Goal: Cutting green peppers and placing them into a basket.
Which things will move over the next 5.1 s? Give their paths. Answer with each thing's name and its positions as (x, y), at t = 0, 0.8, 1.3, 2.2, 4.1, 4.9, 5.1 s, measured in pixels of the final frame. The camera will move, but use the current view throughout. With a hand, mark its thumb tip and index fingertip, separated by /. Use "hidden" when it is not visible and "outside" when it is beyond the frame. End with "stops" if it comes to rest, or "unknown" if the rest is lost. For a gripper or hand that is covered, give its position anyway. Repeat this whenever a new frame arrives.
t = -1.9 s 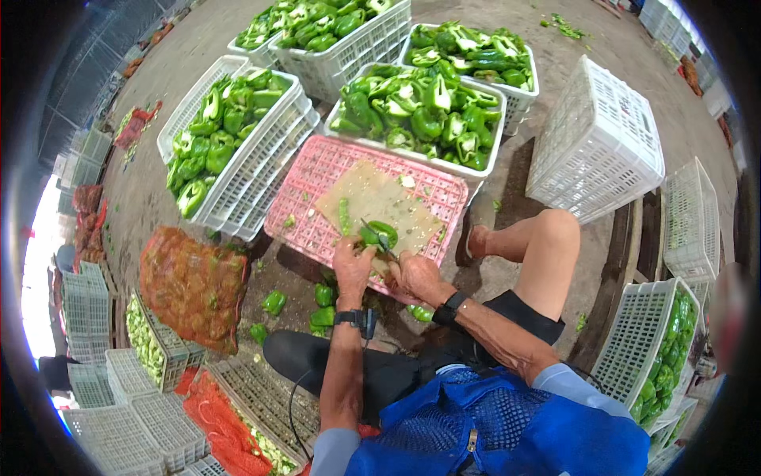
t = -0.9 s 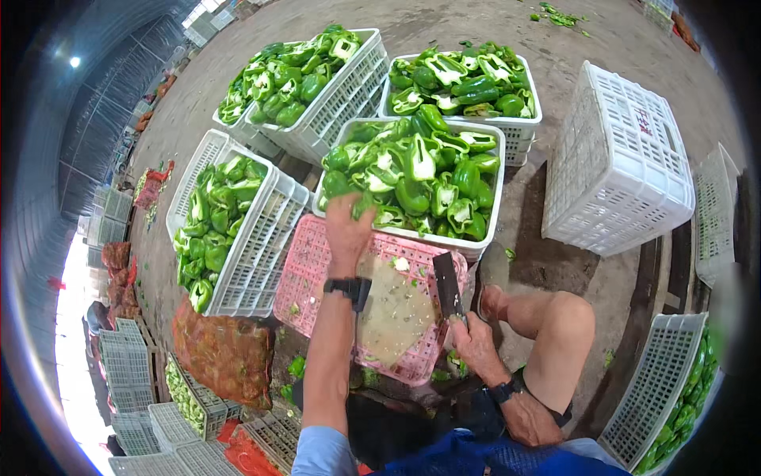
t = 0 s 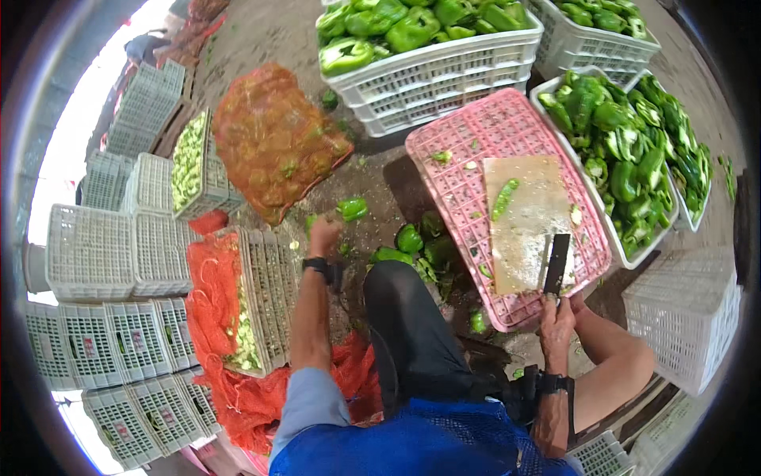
cleaver knife with dark blade: (556, 264) (565, 274) (549, 263) (551, 270) (592, 272) (572, 265) (570, 266)
green bell pepper: (352, 208) (364, 240) (376, 152) (530, 256) (644, 122) hidden hidden
left hand: (341, 225)/(337, 224) (376, 245)/(363, 240) (369, 143)/(365, 135) (520, 236)/(512, 225) (633, 125)/(634, 105) (326, 240)/(318, 237) (329, 253)/(315, 249)
right hand: (550, 299)/(552, 295) (558, 308)/(554, 310) (539, 295)/(547, 291) (544, 311)/(546, 311) (578, 305)/(572, 306) (563, 300)/(560, 301) (563, 300)/(562, 302)

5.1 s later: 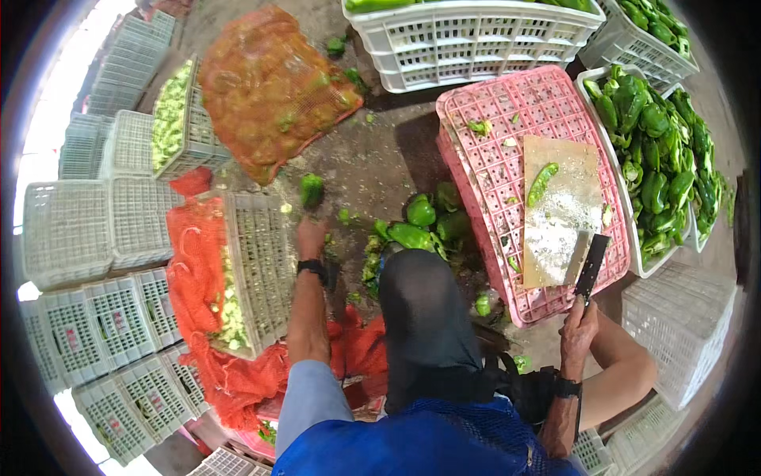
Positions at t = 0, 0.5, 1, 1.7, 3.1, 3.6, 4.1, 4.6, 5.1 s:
cleaver knife with dark blade: (591, 265) (593, 271) (582, 265) (584, 262) (540, 245) (594, 251) (596, 264) (698, 187) (721, 218)
green bell pepper: (312, 190) (316, 184) (355, 192) (552, 250) (522, 231) (525, 214) (553, 218) (651, 100) (653, 113)
left hand: (326, 220)/(311, 214) (324, 196)/(310, 184) (351, 178)/(337, 170) (563, 249)/(554, 216) (529, 231)/(527, 213) (539, 243)/(538, 209) (588, 239)/(575, 202) (677, 141)/(680, 104) (678, 132)/(679, 98)
right hand: (580, 300)/(577, 301) (580, 305)/(576, 312) (567, 299)/(570, 301) (568, 293)/(563, 295) (520, 284)/(525, 285) (579, 291)/(579, 290) (583, 293)/(576, 297) (685, 218)/(676, 225) (707, 251)/(696, 254)

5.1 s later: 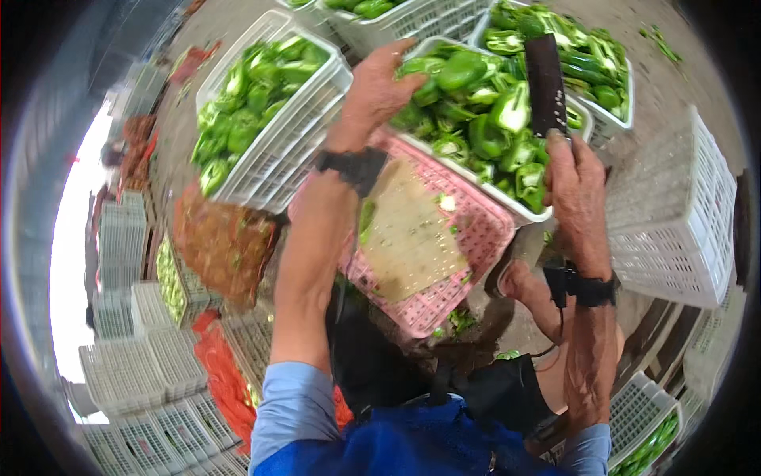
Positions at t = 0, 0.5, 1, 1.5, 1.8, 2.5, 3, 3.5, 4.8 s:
cleaver knife with dark blade: (546, 86) (439, 242) (481, 230) (468, 234) (441, 240) (427, 275) (417, 255) (408, 262) (480, 251)
round green bell pepper: (345, 280) (345, 280) (353, 278) (294, 281) (212, 255) (404, 256) (401, 256) (399, 246) (439, 253)
left hand: (420, 82)/(405, 49) (309, 316)/(302, 315) (366, 280)/(351, 264) (296, 281)/(288, 276) (211, 266)/(205, 250) (399, 257)/(389, 237) (400, 257)/(391, 240) (380, 248)/(380, 235) (426, 249)/(446, 223)
right hand: (553, 140)/(550, 157) (455, 274)/(468, 271) (490, 297)/(497, 262) (480, 277)/(486, 269) (448, 276)/(464, 277) (436, 316)/(450, 313) (424, 288)/(440, 289) (413, 289)/(429, 293) (477, 292)/(479, 298)

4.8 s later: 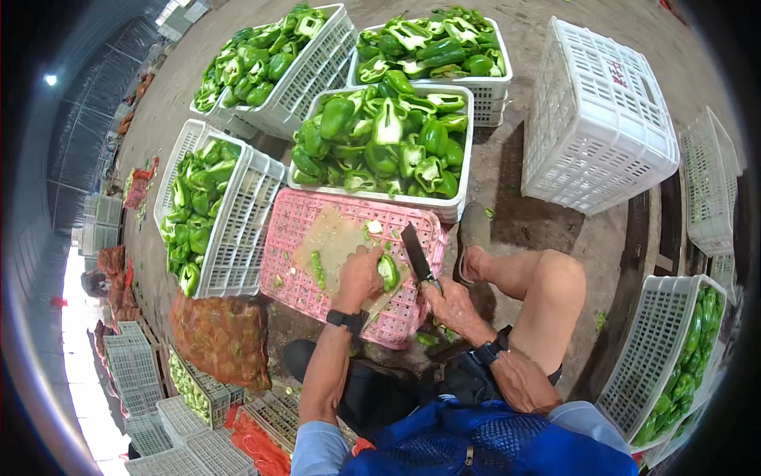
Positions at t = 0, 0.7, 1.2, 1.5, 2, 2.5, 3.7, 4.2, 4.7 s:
cleaver knife with dark blade: (416, 253) (411, 269) (414, 268) (418, 264) (456, 239) (459, 244) (461, 228) (418, 236) (403, 252)
round green bell pepper: (386, 271) (389, 283) (401, 283) (408, 284) (402, 268) (414, 253) hidden hidden hidden
long green pepper: (337, 352) (337, 352) (337, 352) (337, 352) (337, 352) (337, 352) (337, 352) (337, 352) (355, 345)
left hand: (376, 273)/(383, 244) (370, 279)/(367, 268) (402, 289)/(397, 263) (397, 284)/(403, 266) (389, 252)/(390, 245) (412, 267)/(417, 242) (384, 138)/(380, 114) (332, 384)/(328, 385) (361, 350)/(352, 335)
right hand: (428, 288)/(437, 293) (422, 299)/(433, 303) (421, 304)/(428, 301) (427, 294)/(433, 298) (447, 273)/(446, 284) (449, 275)/(451, 285) (467, 269)/(462, 277) (434, 269)/(437, 274) (416, 285)/(426, 287)

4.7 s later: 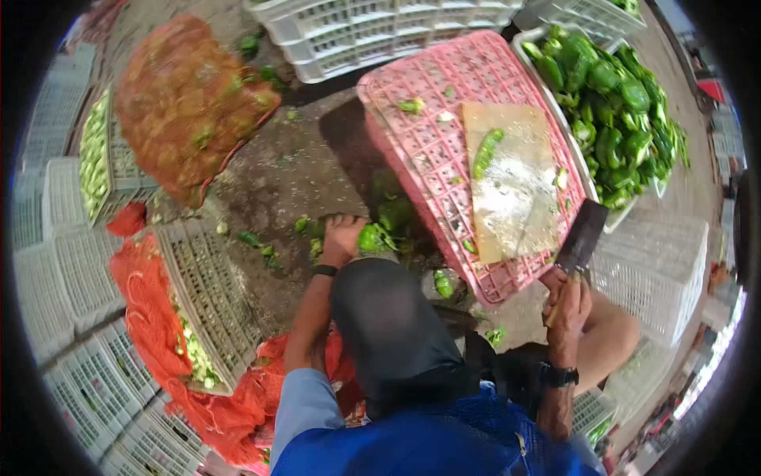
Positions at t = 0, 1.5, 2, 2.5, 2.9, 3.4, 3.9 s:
cleaver knife with dark blade: (581, 236) (524, 242) (510, 222) (543, 231) (577, 255) stops
long green pepper: (370, 238) (491, 219) (494, 213) (484, 206) (564, 171) (640, 149) (641, 166)
left hand: (360, 243)/(364, 219) (495, 223)/(490, 196) (491, 215)/(486, 192) (486, 213)/(475, 184) (577, 178)/(567, 143) (635, 161)/(644, 161) (568, 176)/(570, 151)
right hand: (574, 275)/(562, 276) (516, 288)/(515, 285) (494, 267)/(498, 265) (528, 279)/(528, 274) (560, 289)/(552, 283) (571, 289)/(567, 285) (569, 285)/(553, 287)

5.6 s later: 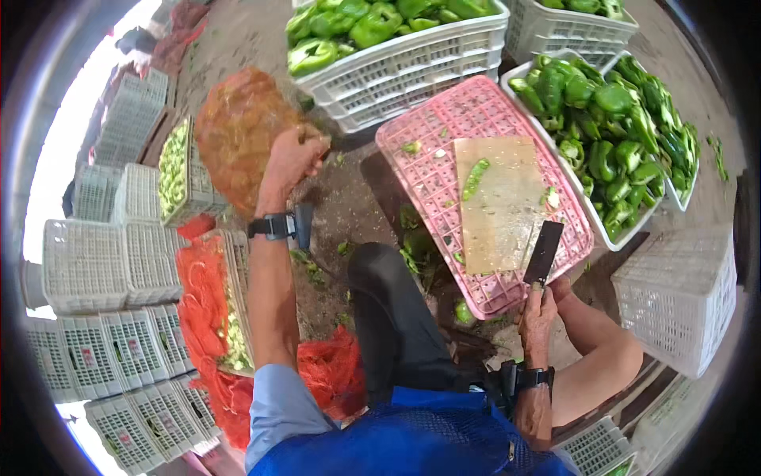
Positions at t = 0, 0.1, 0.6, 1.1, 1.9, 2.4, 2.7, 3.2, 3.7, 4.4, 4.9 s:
cleaver knife with dark blade: (545, 252) (533, 250) (537, 254) (537, 245) (530, 259) (504, 243) (492, 234) (534, 236) (524, 244) (534, 238) (537, 243)
green bell pepper: (409, 217) (409, 217) (381, 195) (345, 167) (498, 237) (493, 238) (488, 231) (494, 228) (489, 235) (518, 232) (516, 225)
left hand: (334, 144)/(333, 144) (350, 191)/(350, 192) (423, 232)/(422, 214) (338, 172)/(332, 156) (488, 249)/(488, 221) (485, 250)/(482, 225) (478, 238)/(472, 214) (477, 241)/(487, 203) (479, 232)/(481, 208) (514, 243)/(518, 224) (509, 237)/(513, 221)
right hand: (535, 290)/(528, 292) (528, 287)/(526, 287) (526, 293)/(525, 301) (531, 279)/(533, 281) (523, 303)/(528, 302) (501, 282)/(508, 286) (489, 269)/(497, 274) (525, 277)/(530, 276) (515, 278)/(520, 283) (522, 270)/(526, 272) (521, 269)/(524, 271)

